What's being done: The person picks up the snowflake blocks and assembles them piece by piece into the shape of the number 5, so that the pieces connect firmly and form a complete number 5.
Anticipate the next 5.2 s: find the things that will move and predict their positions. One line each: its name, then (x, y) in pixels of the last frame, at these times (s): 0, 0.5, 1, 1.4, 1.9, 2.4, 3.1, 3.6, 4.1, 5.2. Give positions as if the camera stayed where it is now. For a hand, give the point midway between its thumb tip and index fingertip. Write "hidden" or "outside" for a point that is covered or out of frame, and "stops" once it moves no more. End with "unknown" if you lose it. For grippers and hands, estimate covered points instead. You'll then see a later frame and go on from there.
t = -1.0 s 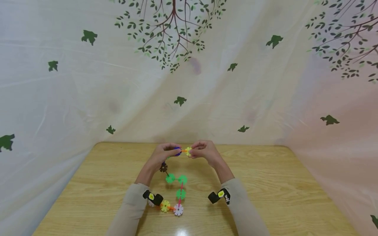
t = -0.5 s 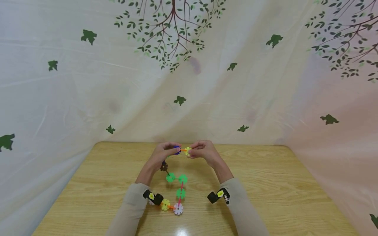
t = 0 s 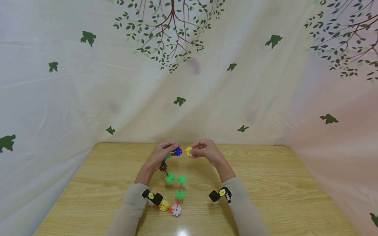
colorful snowflake block assembly shaped like a 5: (171, 178) (170, 179) (170, 175) (173, 171) (177, 170) (179, 169) (180, 169) (184, 168) (188, 168) (190, 167)
left hand: (179, 145) (178, 145) (169, 143) (159, 163) (158, 184) (159, 176) (162, 165) (165, 162) (171, 159) (171, 154)
right hand: (191, 150) (191, 150) (194, 150) (199, 149) (204, 150) (207, 150) (211, 161) (214, 173) (216, 181) (216, 184)

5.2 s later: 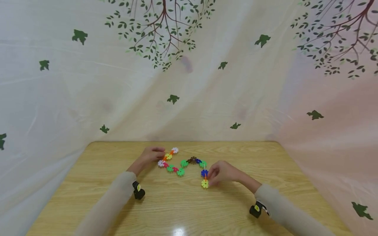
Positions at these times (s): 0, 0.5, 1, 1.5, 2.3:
left hand: (165, 152) (160, 162) (163, 161) (169, 157) (171, 152)
right hand: (210, 180) (205, 163) (203, 171) (204, 181) (201, 182)

